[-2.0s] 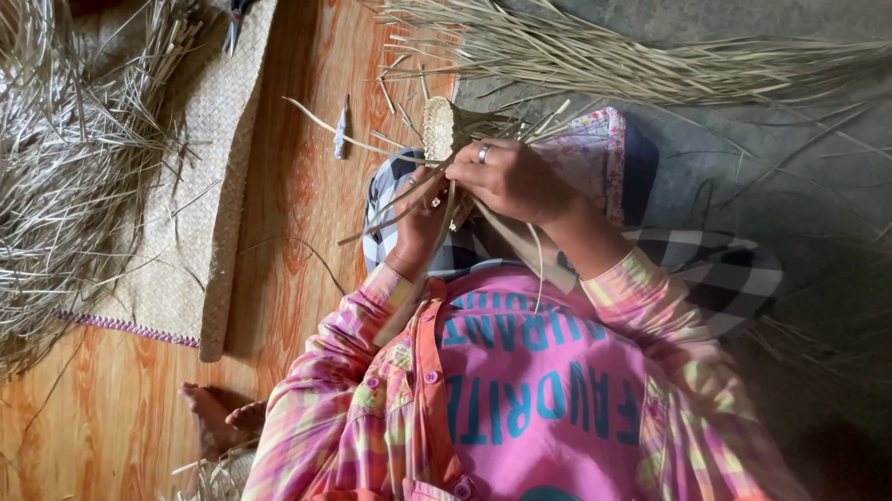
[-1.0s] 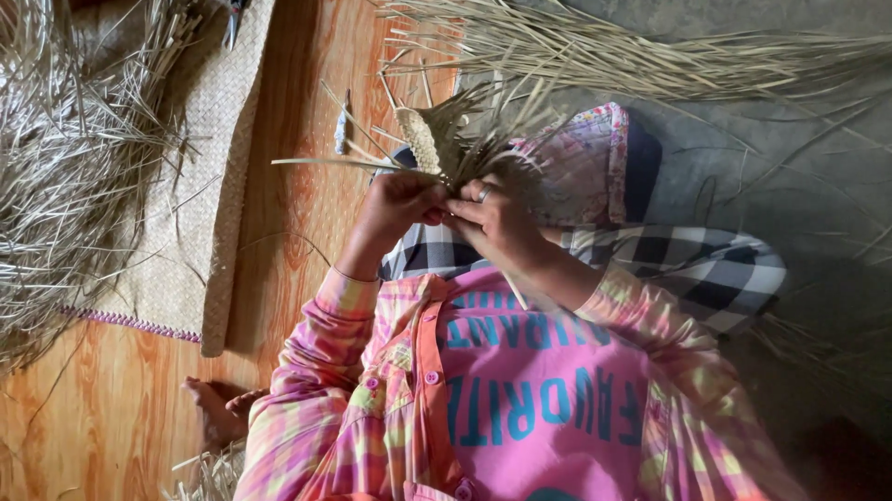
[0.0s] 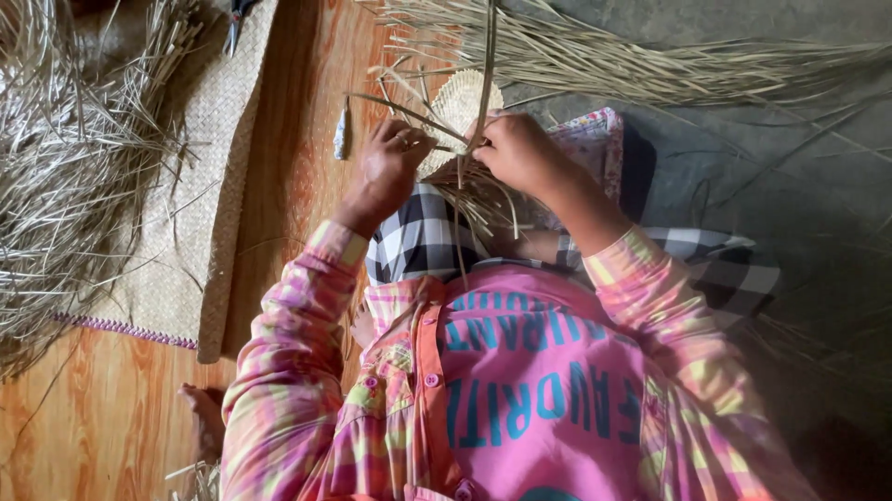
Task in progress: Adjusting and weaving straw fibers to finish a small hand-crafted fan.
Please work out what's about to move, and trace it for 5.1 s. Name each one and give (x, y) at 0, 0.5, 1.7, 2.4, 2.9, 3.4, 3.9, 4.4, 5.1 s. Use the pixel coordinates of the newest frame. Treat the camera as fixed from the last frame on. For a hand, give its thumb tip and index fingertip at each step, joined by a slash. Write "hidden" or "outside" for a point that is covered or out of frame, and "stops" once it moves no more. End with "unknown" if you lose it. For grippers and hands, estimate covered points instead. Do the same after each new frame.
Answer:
woven straw fan with loose strands: (460, 122) (462, 132) (426, 142) (431, 145) (439, 143) (459, 124) (501, 118) (510, 102) (511, 153)
left hand: (430, 144)/(430, 147) (462, 173)/(467, 172) (437, 182)/(442, 184) (454, 195)/(454, 195) (457, 193)/(459, 192) (473, 173)/(475, 164) (526, 178)/(522, 178) (532, 153)/(529, 150) (532, 205)/(529, 204)
right hand: (473, 158)/(481, 149) (477, 168)/(481, 171) (445, 153)/(463, 151) (458, 190)/(460, 184) (449, 182)/(460, 169) (468, 150)/(478, 145) (514, 144)/(535, 141) (539, 139)/(540, 126) (524, 182)/(534, 173)

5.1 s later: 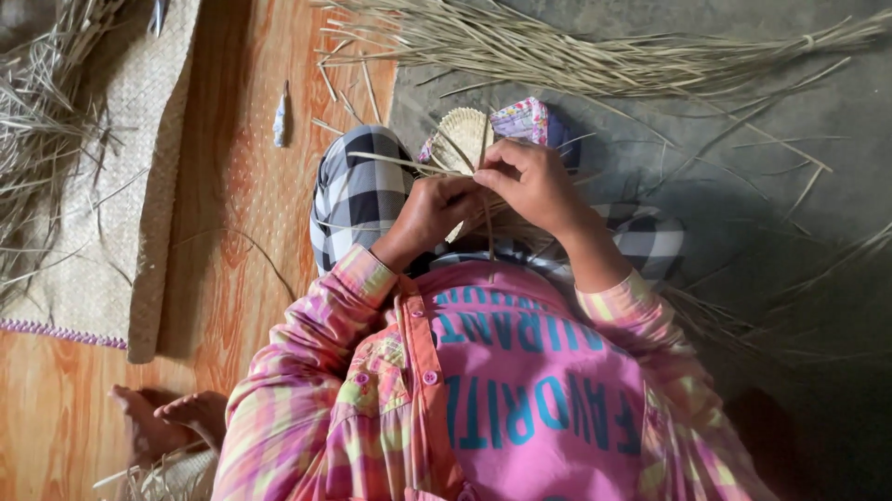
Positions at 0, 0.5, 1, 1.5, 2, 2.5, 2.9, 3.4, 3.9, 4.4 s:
woven straw fan with loose strands: (461, 149) (454, 154) (451, 161) (445, 160) (451, 137) (434, 157) (428, 164) (422, 172) (421, 170) (441, 155)
left hand: (484, 202)/(481, 200) (473, 210)/(468, 208) (473, 216)/(464, 221) (474, 204)/(455, 219) (478, 177)/(465, 190) (449, 207)/(443, 218) (421, 212)/(409, 239) (414, 227)/(424, 233) (431, 230)/(417, 235) (449, 209)/(439, 209)
right hand: (475, 179)/(484, 170) (466, 196)/(470, 165) (460, 170)/(459, 170) (476, 189)/(480, 181) (487, 154)/(494, 154) (453, 196)/(467, 173) (441, 200)/(453, 187) (428, 218)/(450, 200) (429, 217)/(449, 201) (451, 179)/(466, 146)

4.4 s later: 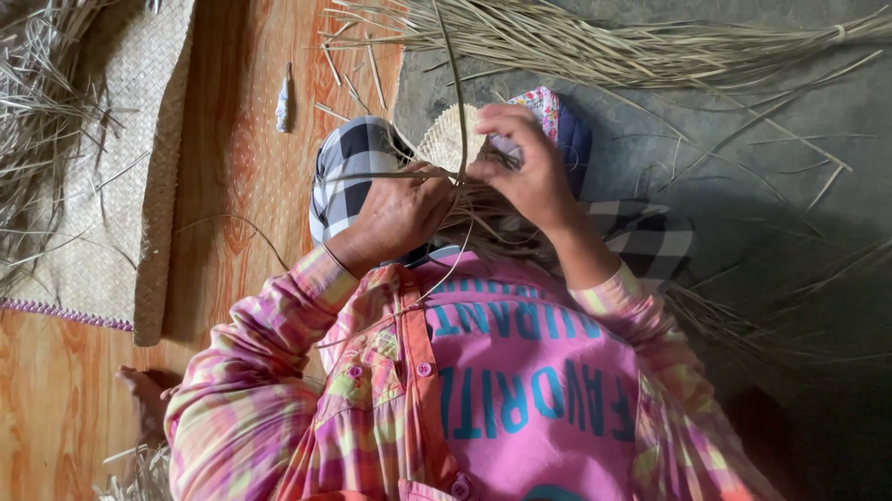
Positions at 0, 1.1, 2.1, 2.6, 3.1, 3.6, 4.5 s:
woven straw fan with loose strands: (450, 143) (453, 138) (440, 124) (427, 119) (437, 122) (437, 120) (428, 119)
left hand: (456, 199)/(446, 198) (461, 189)/(452, 187) (451, 179)/(458, 170) (440, 157)/(444, 144) (443, 163)/(443, 153) (461, 165)/(459, 161) (437, 166)/(431, 161)
right hand: (460, 168)/(476, 135) (481, 199)/(480, 199) (450, 159)/(454, 155) (461, 166)/(472, 162) (454, 186)/(459, 188) (504, 106)/(491, 129) (465, 199)/(472, 200)

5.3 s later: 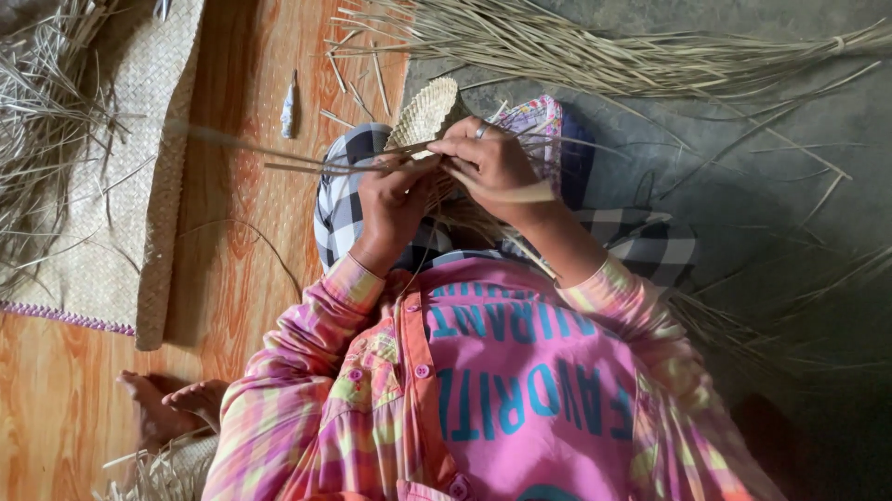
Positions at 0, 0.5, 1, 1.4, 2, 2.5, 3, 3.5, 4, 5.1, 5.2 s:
left hand: (428, 167)/(435, 159) (436, 166)/(433, 158) (432, 181)/(428, 181) (421, 167)/(431, 174) (440, 185)/(446, 179) (438, 184)/(442, 181) (444, 198)/(446, 189) (453, 194)/(441, 197) (437, 187)/(437, 178) (456, 186)/(452, 183) (454, 187)/(450, 182)
right hand: (442, 158)/(430, 152) (383, 252)/(387, 252) (378, 267)/(375, 268) (447, 206)/(451, 210) (466, 187)/(461, 177) (466, 174)/(465, 169) (459, 192)/(459, 192) (460, 174)/(462, 180) (440, 164)/(444, 138) (471, 173)/(467, 171) (469, 176)/(464, 171)

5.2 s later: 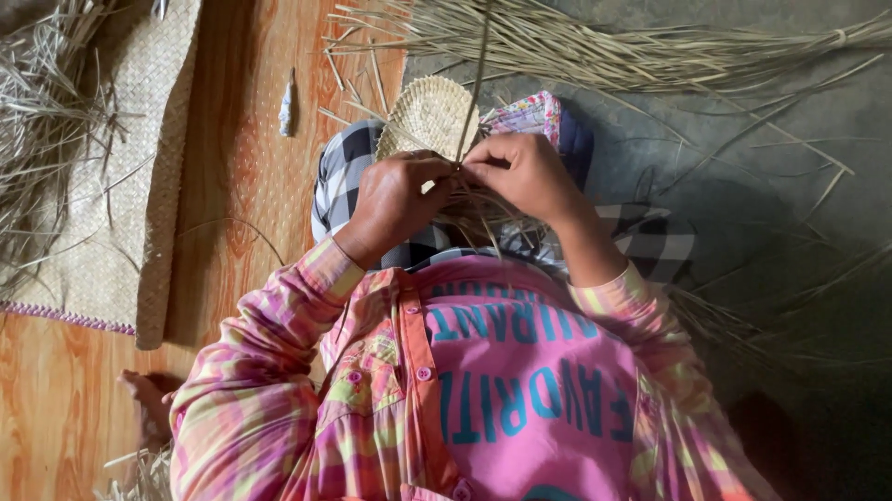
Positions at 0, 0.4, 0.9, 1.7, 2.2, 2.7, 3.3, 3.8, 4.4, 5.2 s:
woven straw fan with loose strands: (431, 125) (425, 126) (421, 123) (411, 134) (411, 127) (417, 124) (421, 120) (406, 113) (403, 112) (272, 84)
left hand: (454, 185)/(451, 180) (449, 181)/(440, 187) (432, 175)/(435, 187) (399, 188)/(428, 195) (422, 190)/(420, 190) (425, 182)/(425, 184) (431, 177)/(433, 175) (423, 167)/(427, 158) (421, 160)/(423, 155) (213, 144)/(217, 140)
right hand: (470, 175)/(465, 169) (454, 175)/(462, 156) (438, 166)/(441, 152) (427, 180)/(429, 167) (425, 173)/(430, 162) (474, 156)/(478, 150) (457, 187)/(457, 190) (463, 174)/(455, 171) (433, 187)/(435, 187) (771, 105)/(766, 90)

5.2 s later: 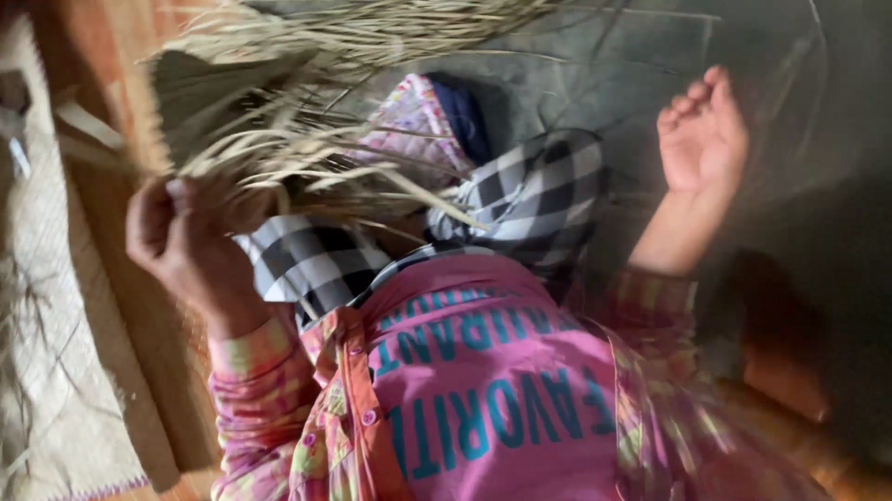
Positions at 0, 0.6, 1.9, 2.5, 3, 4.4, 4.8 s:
woven straw fan with loose strands: (230, 125) (63, 85) (409, 179) (396, 199) (382, 106) (456, 81) (454, 82)
small knife with white wrapped handle: (249, 143) (249, 143) (249, 143) (432, 113) (606, 86) (470, 45) (446, 58)
left hand: (179, 188)/(182, 184) (12, 215)/outside (427, 232)/(420, 237) (399, 273)/(394, 265) (395, 154)/(388, 149) (421, 110)/(424, 110) (428, 115)/(428, 117)
right hand: (724, 88)/(717, 74) (644, 233)/(640, 224) (442, 107)/(441, 105) (416, 158)/(408, 140) (594, 134)/(590, 140) (482, 119)/(487, 103) (471, 134)/(474, 129)

